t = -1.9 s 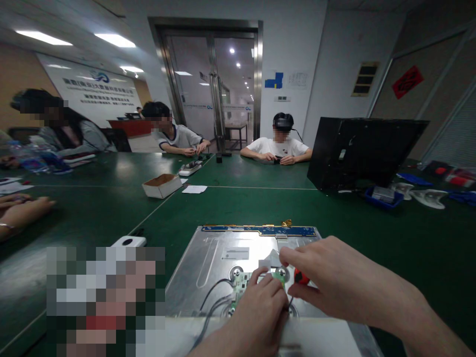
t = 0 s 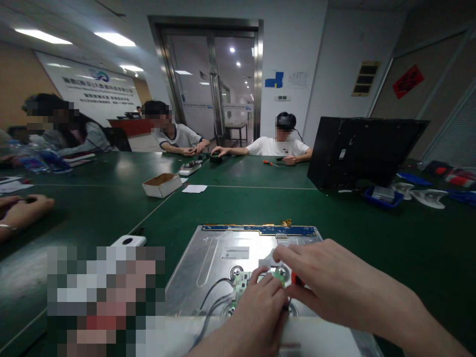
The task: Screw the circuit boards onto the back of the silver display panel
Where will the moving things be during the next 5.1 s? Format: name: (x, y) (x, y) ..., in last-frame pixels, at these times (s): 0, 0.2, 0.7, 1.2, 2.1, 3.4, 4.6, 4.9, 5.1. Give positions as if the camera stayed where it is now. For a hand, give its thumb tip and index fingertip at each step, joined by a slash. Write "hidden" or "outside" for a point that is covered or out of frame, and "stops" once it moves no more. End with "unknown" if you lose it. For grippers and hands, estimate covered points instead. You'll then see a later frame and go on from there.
right hand: (290, 286)/(281, 276) (298, 299)/(285, 288) (293, 287)/(286, 281) (291, 282)/(287, 276) (304, 290)/(291, 285) (294, 282)/(288, 273) (292, 276)/(290, 273) (301, 296)/(290, 291) (289, 284)/(286, 276)

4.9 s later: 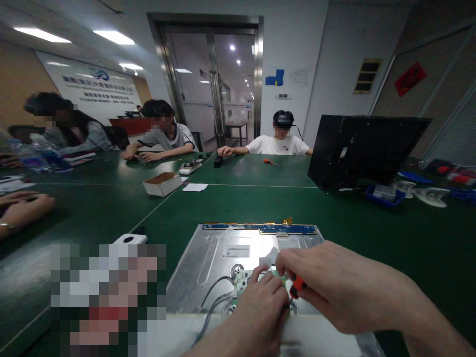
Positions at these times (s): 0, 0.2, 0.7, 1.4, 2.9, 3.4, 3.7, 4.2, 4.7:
red and black screwdriver: (297, 287) (299, 277) (298, 278) (299, 285) (299, 284) (297, 290) (298, 288) (296, 285) (300, 278)
right hand: (302, 294)/(291, 289) (290, 282)/(286, 274) (300, 284)/(292, 276) (304, 295)/(285, 282) (302, 291)/(294, 287) (286, 279)/(286, 276) (299, 295)/(292, 291) (288, 283)/(289, 285) (292, 286)/(287, 276)

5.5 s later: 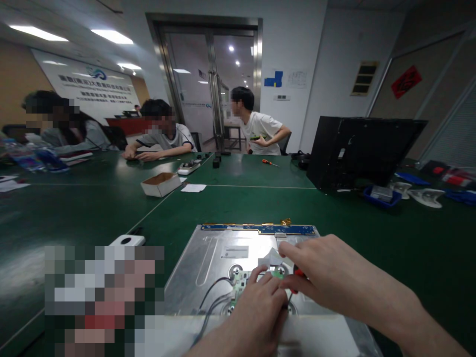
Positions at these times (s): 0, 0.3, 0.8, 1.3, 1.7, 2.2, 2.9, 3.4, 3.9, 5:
right hand: (288, 278)/(287, 268) (295, 284)/(290, 281) (289, 280)/(288, 278) (291, 284)/(287, 276) (297, 288)/(291, 284) (289, 280)/(285, 278) (295, 281)/(290, 278) (292, 278)/(285, 271) (293, 284)/(289, 279) (291, 281)/(285, 276)

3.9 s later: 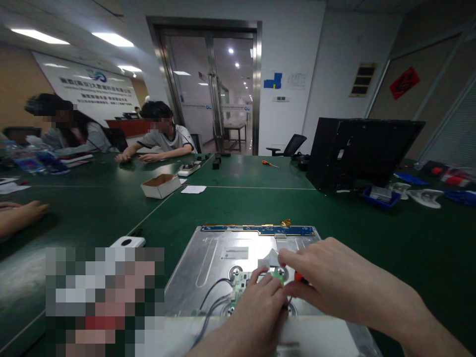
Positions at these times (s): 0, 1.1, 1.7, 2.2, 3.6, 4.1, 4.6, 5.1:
right hand: (292, 284)/(288, 279) (290, 281)/(284, 277) (296, 289)/(285, 282) (296, 290)/(287, 284) (296, 289)/(287, 286) (297, 289)/(288, 286) (294, 289)/(288, 286) (299, 296)/(292, 291)

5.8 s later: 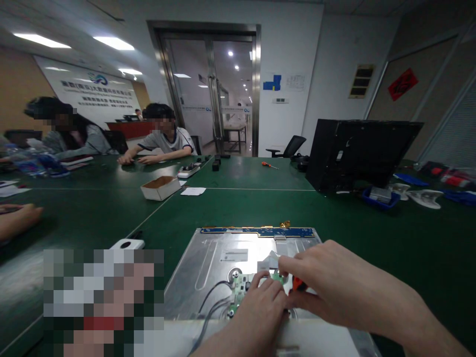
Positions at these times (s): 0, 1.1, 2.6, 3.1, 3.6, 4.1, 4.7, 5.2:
left hand: (291, 311)/(290, 305) (290, 311)/(289, 300) (288, 308)/(289, 301) (289, 311)/(288, 301) (291, 312)/(294, 296) (290, 311)/(290, 300) (288, 311)/(289, 304) (290, 313)/(290, 304)
right hand: (294, 294)/(285, 288) (300, 294)/(289, 291) (297, 293)/(290, 291) (294, 296)/(286, 287) (300, 301)/(289, 300) (296, 296)/(291, 297) (302, 295)/(293, 297) (296, 292)/(288, 290)

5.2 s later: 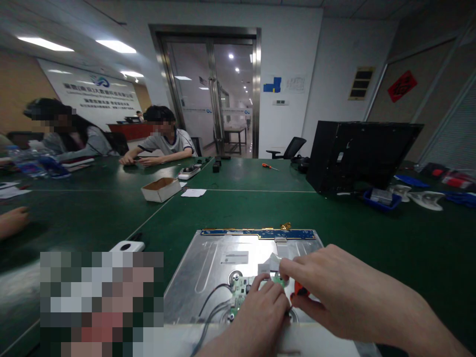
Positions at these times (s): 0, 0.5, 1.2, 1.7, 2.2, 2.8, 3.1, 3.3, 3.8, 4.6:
right hand: (297, 295)/(289, 294) (300, 297)/(290, 295) (297, 302)/(288, 294) (297, 300)/(287, 291) (295, 291)/(290, 291) (297, 296)/(289, 294) (290, 298)/(284, 285) (294, 290)/(285, 284) (294, 293)/(289, 293) (294, 290)/(285, 285)

